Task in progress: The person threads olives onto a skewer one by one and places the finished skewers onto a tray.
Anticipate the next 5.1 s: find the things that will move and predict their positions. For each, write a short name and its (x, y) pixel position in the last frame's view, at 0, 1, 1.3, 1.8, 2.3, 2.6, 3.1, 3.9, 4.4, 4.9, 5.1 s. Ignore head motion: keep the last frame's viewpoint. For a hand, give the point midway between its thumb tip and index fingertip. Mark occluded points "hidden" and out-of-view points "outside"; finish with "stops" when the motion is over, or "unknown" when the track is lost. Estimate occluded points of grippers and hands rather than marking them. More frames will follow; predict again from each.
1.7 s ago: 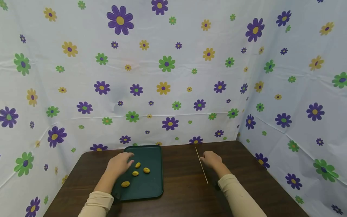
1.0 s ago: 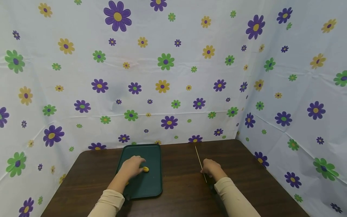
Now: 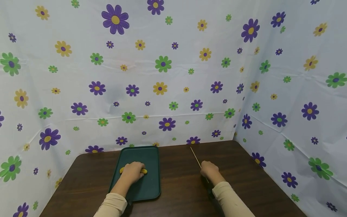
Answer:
thin wooden skewer: (199, 163) (201, 143) (200, 144) (192, 146) (186, 147) (185, 147) (183, 148) (181, 150) (179, 152) (177, 153) (176, 153)
yellow-green olive: (144, 171) (142, 167) (143, 164) (143, 163) (143, 161) (143, 160) (145, 160) (149, 158) stops
left hand: (142, 175) (141, 171) (142, 168) (142, 167) (142, 165) (143, 164) (144, 163) (149, 161) stops
right hand: (204, 174) (211, 153) (212, 151) (207, 150) (205, 150) (205, 149) (203, 149) (201, 150) (199, 152) stops

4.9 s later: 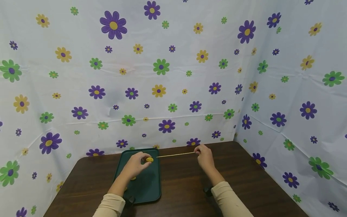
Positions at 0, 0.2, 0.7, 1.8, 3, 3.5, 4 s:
thin wooden skewer: (177, 154) (176, 155) (175, 156) (172, 158) (171, 159) (169, 160) (168, 161)
yellow-green olive: (150, 159) (150, 159) (151, 160) (152, 162) (153, 163) stops
left hand: (150, 163) (150, 163) (151, 164) (152, 165) (154, 167) stops
right hand: (197, 154) (196, 154) (195, 155) (192, 157) (191, 158) (190, 159) (189, 160)

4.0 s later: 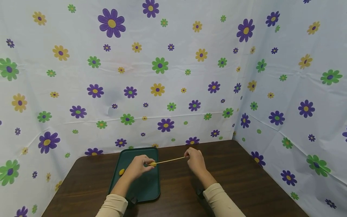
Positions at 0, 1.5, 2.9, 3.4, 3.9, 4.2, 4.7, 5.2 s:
thin wooden skewer: (167, 160) (165, 162) (164, 163) (162, 164) (161, 165) stops
right hand: (188, 159) (185, 160) (184, 161) (182, 162) (181, 163) stops

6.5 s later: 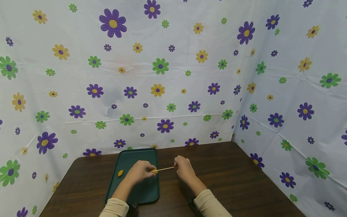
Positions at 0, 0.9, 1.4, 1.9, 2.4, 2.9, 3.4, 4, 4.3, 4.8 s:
thin wooden skewer: (157, 171) (157, 171) (155, 170) (154, 171) (152, 171) (151, 172) (151, 173) stops
right hand: (178, 170) (178, 171) (177, 171) (175, 171) (174, 172) (173, 173) stops

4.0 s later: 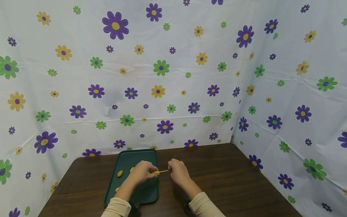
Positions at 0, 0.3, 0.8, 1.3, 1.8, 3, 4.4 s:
yellow-green olive: (156, 173) (157, 173) (158, 173) (157, 174) (155, 173) (164, 172) (164, 173)
left hand: (157, 177) (157, 176) (158, 177) (158, 177) (156, 176) (128, 173) (133, 177)

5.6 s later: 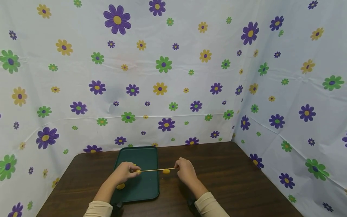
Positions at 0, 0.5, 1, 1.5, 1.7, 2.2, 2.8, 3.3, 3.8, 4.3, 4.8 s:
yellow-green olive: (138, 172) (139, 172) (140, 173) (141, 173) (142, 173) (142, 174) (143, 174) (145, 173) (146, 174) stops
left hand: (139, 175) (141, 176) (141, 176) (142, 177) (143, 177) (143, 178) (144, 177) (146, 176) (147, 177) stops

